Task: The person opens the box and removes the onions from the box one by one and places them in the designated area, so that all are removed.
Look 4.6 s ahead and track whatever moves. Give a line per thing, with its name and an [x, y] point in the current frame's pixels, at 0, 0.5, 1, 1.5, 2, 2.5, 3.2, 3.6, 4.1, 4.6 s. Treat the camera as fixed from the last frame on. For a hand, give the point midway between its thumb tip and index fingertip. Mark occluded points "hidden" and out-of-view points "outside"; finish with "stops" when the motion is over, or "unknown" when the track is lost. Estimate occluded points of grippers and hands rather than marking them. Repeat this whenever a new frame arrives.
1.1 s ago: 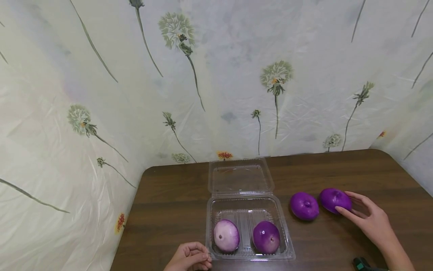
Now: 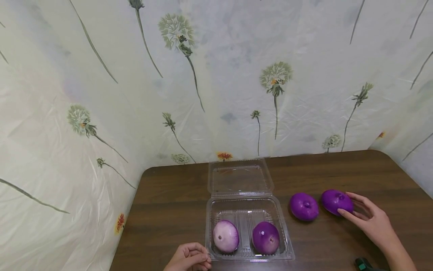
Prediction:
right hand: [346, 199] [347, 198] [354, 195] [334, 189] [296, 196] [263, 208] [238, 231] [231, 236] [233, 236] [235, 234]

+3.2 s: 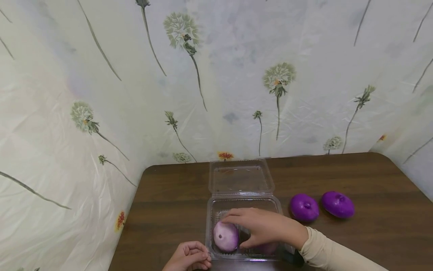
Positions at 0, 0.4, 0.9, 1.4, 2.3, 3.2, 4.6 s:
pale lilac onion: [226, 236] [225, 238] [226, 237] [228, 233] [245, 220] [274, 212] [319, 236]
right hand: [238, 231] [232, 236] [233, 235] [235, 233] [250, 218] [282, 210] [321, 233]

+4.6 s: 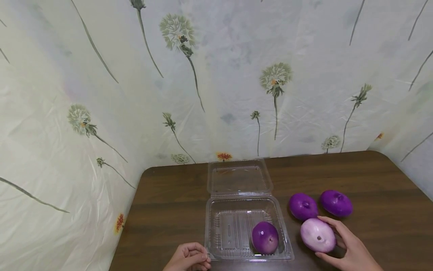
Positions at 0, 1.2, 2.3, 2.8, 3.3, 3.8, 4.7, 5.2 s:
pale lilac onion: [318, 236] [322, 241] [322, 242] [319, 241] [316, 247] stops
right hand: [320, 232] [323, 234] [324, 236] [325, 236] [331, 231] [318, 225] [274, 229] [264, 234]

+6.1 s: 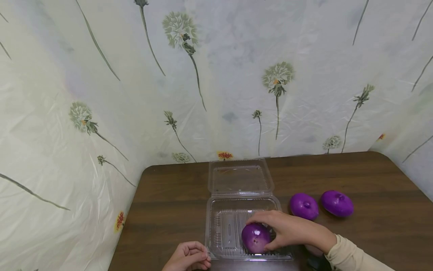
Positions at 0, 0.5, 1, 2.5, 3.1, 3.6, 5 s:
purple onion with pale end: [256, 237] [257, 237] [263, 233] [315, 221] [339, 223] [351, 229] [357, 233]
right hand: [261, 234] [261, 232] [268, 228] [324, 217] [348, 221] [357, 223] [361, 226]

